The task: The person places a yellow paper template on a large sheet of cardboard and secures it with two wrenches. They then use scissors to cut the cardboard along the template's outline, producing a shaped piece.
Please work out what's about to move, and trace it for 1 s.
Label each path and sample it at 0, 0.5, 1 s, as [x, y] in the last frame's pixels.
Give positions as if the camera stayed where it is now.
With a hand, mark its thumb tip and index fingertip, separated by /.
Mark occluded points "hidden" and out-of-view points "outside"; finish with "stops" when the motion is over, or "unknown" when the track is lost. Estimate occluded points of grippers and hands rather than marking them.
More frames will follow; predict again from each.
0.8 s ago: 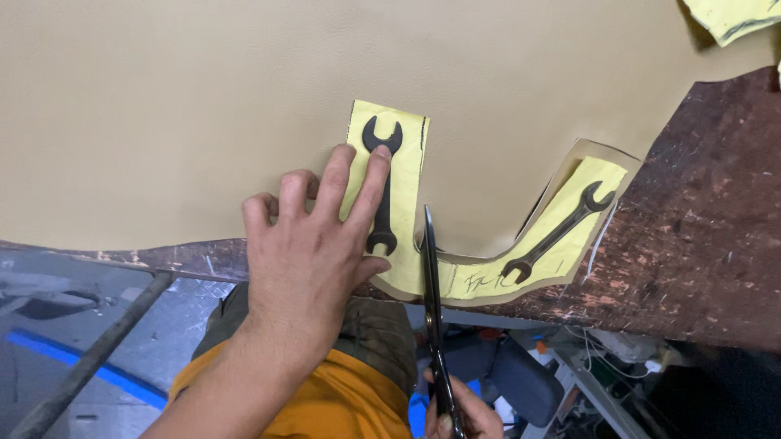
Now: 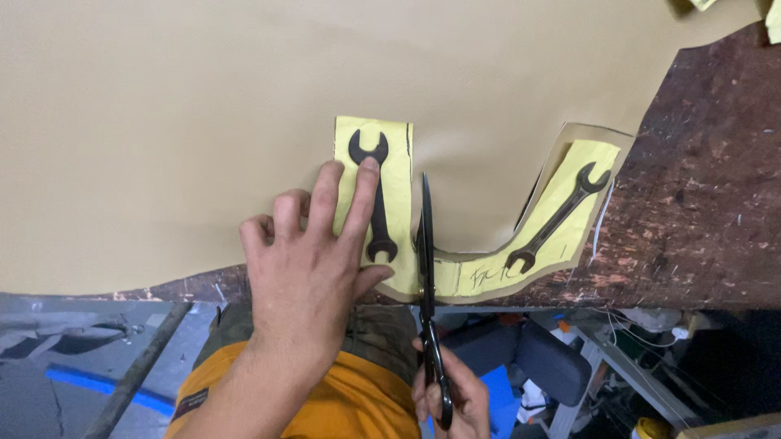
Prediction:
black scissors: [428, 299] [430, 287] [430, 276]
right hand: [431, 389]/[422, 347] [430, 372]/[423, 333] [428, 361]/[421, 323]

